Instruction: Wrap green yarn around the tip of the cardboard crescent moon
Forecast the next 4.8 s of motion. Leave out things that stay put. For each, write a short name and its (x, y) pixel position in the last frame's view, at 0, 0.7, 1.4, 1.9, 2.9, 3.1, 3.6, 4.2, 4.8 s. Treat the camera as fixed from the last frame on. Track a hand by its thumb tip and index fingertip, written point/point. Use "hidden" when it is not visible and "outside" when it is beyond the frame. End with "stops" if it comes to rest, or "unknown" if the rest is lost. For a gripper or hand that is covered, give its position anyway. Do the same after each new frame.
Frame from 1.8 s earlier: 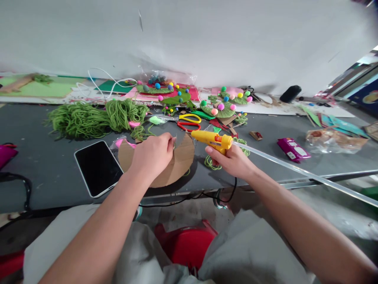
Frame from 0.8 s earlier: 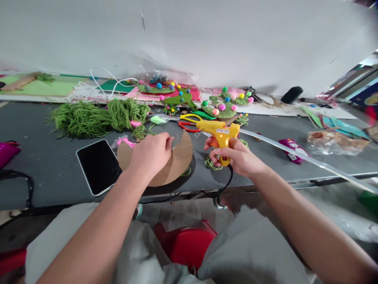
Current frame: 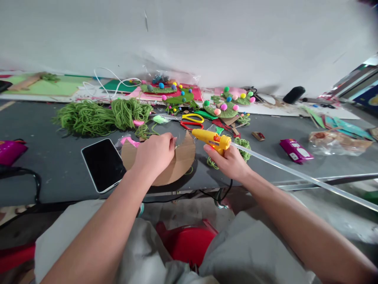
cardboard crescent moon: (167, 173) (167, 173) (155, 170) (162, 156) (168, 175) (171, 186) (170, 184) (156, 166) (154, 168)
yellow hot glue gun: (215, 141) (217, 141) (215, 134) (200, 131) (198, 135) stops
left hand: (173, 140)/(170, 146) (172, 140)/(169, 147) (162, 136)/(162, 144) (174, 127)/(171, 138) (175, 135)/(170, 147) (179, 147)/(175, 155) (178, 147)/(173, 154) (178, 142)/(175, 149) (181, 140)/(176, 147)
right hand: (205, 148)/(207, 152) (206, 148)/(209, 155) (207, 136)/(213, 150) (194, 133)/(200, 142) (198, 160)/(204, 154) (203, 160)/(208, 155) (198, 158)/(205, 172) (179, 165)/(183, 177) (182, 161)/(189, 171)

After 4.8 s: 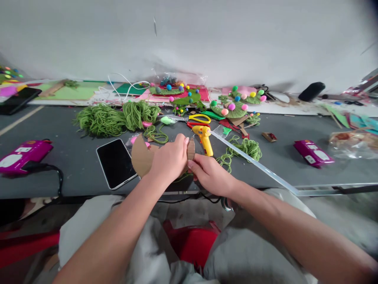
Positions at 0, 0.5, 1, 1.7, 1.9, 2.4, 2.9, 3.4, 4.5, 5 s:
cardboard crescent moon: (161, 167) (162, 167) (156, 166) (153, 167) (170, 183) (141, 163) (150, 166) (158, 170) (162, 175) (141, 160)
loose green yarn strand: (237, 153) (237, 153) (241, 151) (238, 152) (238, 151) (190, 170) (195, 169) (198, 159) (197, 162) (192, 169)
left hand: (187, 141)/(182, 147) (187, 142)/(182, 152) (188, 147)/(188, 150) (188, 166)/(183, 174) (195, 176)/(190, 182) (182, 146)/(180, 151) (189, 168)/(188, 173) (193, 158)/(189, 161) (194, 160)/(190, 163) (182, 162)/(184, 166)
right hand: (188, 162)/(195, 172) (194, 156)/(189, 146) (195, 153)/(198, 161) (193, 162)/(193, 163) (193, 168)/(196, 169) (191, 161)/(190, 164) (194, 163)/(191, 166) (191, 163)/(195, 167) (194, 159)/(197, 165) (196, 160)/(192, 162)

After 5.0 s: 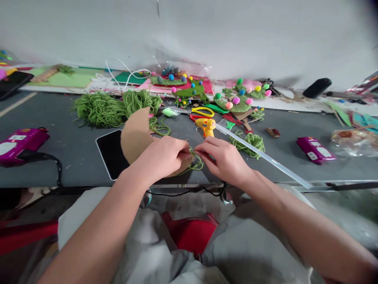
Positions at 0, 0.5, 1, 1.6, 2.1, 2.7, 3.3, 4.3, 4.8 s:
cardboard crescent moon: (144, 151) (172, 170) (141, 152) (171, 173) (137, 148) (148, 150) (163, 161) (153, 156) (132, 150)
loose green yarn strand: (197, 161) (212, 162) (194, 162) (211, 179) (195, 162) (205, 167) (209, 167) (206, 168) (205, 168)
left hand: (186, 154)/(187, 158) (205, 164)/(201, 165) (185, 151)/(188, 154) (201, 159)/(198, 161) (183, 146)/(185, 149) (192, 156)/(189, 162) (203, 151)/(199, 152) (194, 163)/(193, 169) (181, 146)/(180, 151)
right hand: (200, 153)/(195, 155) (199, 160)/(199, 162) (200, 154)/(195, 155) (198, 162)/(204, 166) (201, 150)/(203, 156) (200, 151)/(198, 154) (204, 143)/(202, 149) (199, 153)/(195, 156) (199, 150)/(199, 155)

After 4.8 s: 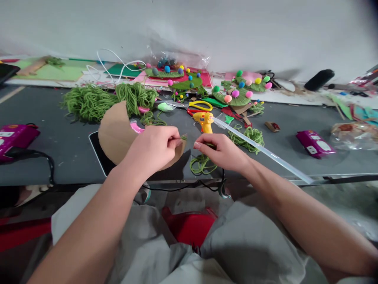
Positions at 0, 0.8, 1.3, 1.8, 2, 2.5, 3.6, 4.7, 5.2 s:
cardboard crescent moon: (125, 146) (128, 146) (151, 150) (136, 145) (122, 147) (137, 141) (149, 146) (161, 144) (159, 147)
loose green yarn strand: (202, 163) (199, 164) (206, 164) (203, 162) (202, 163) (201, 164) (207, 163) (220, 153) (221, 157)
left hand: (177, 141)/(177, 146) (173, 144)/(177, 149) (192, 157)/(191, 162) (182, 156)/(179, 162) (174, 144)/(174, 149) (184, 146)/(185, 149) (193, 146)/(193, 150) (195, 151)/(196, 155) (196, 154)/(197, 159)
right hand: (196, 146)/(196, 151) (194, 150)/(193, 154) (195, 149)/(196, 153) (201, 135)/(201, 143) (199, 141)/(202, 149) (199, 151)/(187, 144) (209, 151)/(212, 150) (247, 122)/(246, 127) (277, 109)/(276, 111)

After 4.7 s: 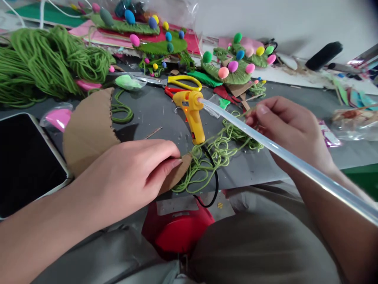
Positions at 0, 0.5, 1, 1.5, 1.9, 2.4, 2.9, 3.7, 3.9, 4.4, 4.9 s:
cardboard crescent moon: (100, 154) (101, 158) (96, 154) (107, 159) (99, 160) (109, 166) (108, 166) (103, 161) (108, 163) (117, 164) (122, 167)
loose green yarn strand: (211, 156) (213, 155) (209, 157) (206, 173) (200, 173) (198, 177) (198, 176) (201, 175) (201, 176) (200, 178) (201, 171)
left hand: (172, 160)/(176, 164) (175, 163)/(177, 169) (174, 161)/(177, 165) (183, 164)/(186, 169) (181, 160)/(186, 162) (183, 160)/(181, 166) (181, 164)/(187, 163) (182, 163)/(195, 156) (183, 165)/(189, 160) (181, 166)/(185, 168) (185, 185)/(194, 190)
right hand: (257, 108)/(254, 117) (297, 87)/(298, 90) (245, 131)/(239, 130) (194, 158)/(189, 160) (197, 156)/(199, 163) (187, 167)/(199, 173) (192, 161)/(198, 171) (198, 154)/(199, 163) (193, 158)/(200, 166) (203, 169)/(198, 170) (199, 167)/(197, 172)

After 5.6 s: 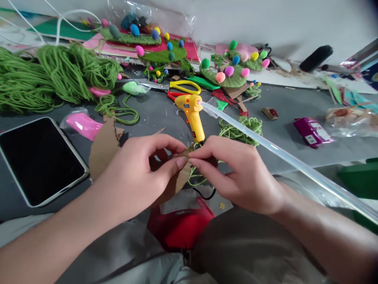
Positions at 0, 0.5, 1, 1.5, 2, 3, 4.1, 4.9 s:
cardboard crescent moon: (127, 175) (138, 172) (127, 168) (124, 180) (132, 177) (116, 171) (112, 163) (135, 177)
loose green yarn strand: (198, 170) (207, 165) (200, 173) (196, 174) (201, 168) (199, 170) (194, 175) (204, 168)
left hand: (188, 159)/(187, 157) (194, 173)/(195, 177) (189, 180)/(194, 183) (188, 162)/(187, 160) (190, 164)/(189, 161) (185, 171)/(186, 177) (184, 175)/(185, 181) (190, 167)/(190, 171)
right hand: (195, 162)/(191, 167) (201, 164)/(200, 169) (195, 164)/(197, 171) (190, 162)/(189, 167) (202, 154)/(200, 159) (198, 163)/(201, 169) (194, 159)/(196, 166) (198, 153)/(192, 157)

